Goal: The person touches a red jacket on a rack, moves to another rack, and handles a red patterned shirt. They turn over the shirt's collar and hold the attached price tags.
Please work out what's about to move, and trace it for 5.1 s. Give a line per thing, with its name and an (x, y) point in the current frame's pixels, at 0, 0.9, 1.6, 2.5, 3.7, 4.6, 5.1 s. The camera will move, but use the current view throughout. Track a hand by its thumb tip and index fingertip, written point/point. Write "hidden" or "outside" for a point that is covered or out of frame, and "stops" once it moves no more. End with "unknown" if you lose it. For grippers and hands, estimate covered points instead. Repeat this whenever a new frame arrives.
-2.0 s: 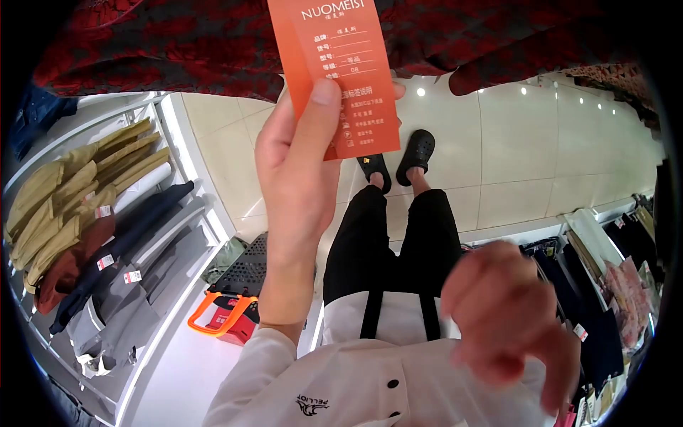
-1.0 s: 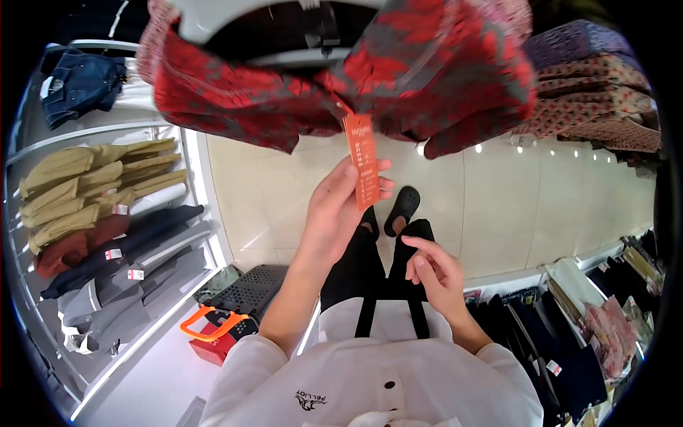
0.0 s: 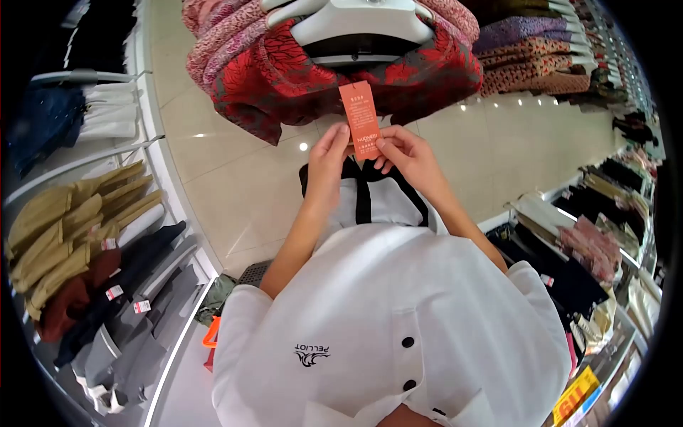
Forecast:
orange price tags: (361, 120) (372, 112) (373, 110) (375, 111) stops
left hand: (344, 127)/(359, 123) (365, 123)/(371, 118) (349, 116)/(356, 98) (356, 112)/(362, 98) (351, 101)/(366, 97) stops
right hand: (380, 142)/(373, 138) (399, 137)/(387, 134) (404, 127)/(391, 126) (457, 146)/(448, 140) (504, 419)/(506, 379) (583, 393)/outside (568, 400)/outside

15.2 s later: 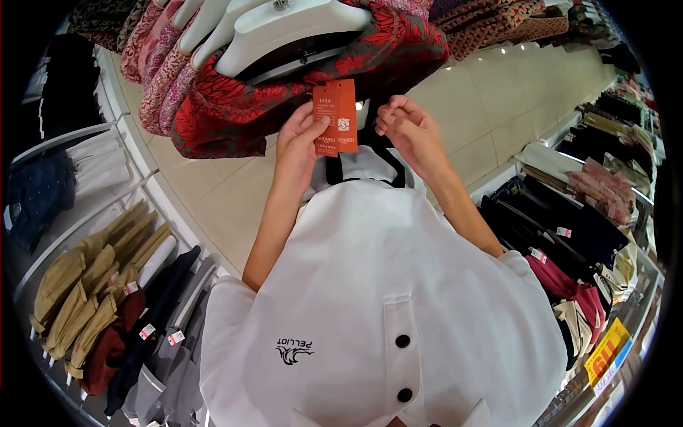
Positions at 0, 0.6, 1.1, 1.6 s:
left hand: (325, 117)/(326, 101) (340, 125)/(337, 104) (309, 114)/(301, 99) (326, 124)/(318, 97)
right hand: (390, 122)/(391, 108) (358, 111)/(341, 110) (356, 100)/(331, 104) (338, 119)/(329, 101)

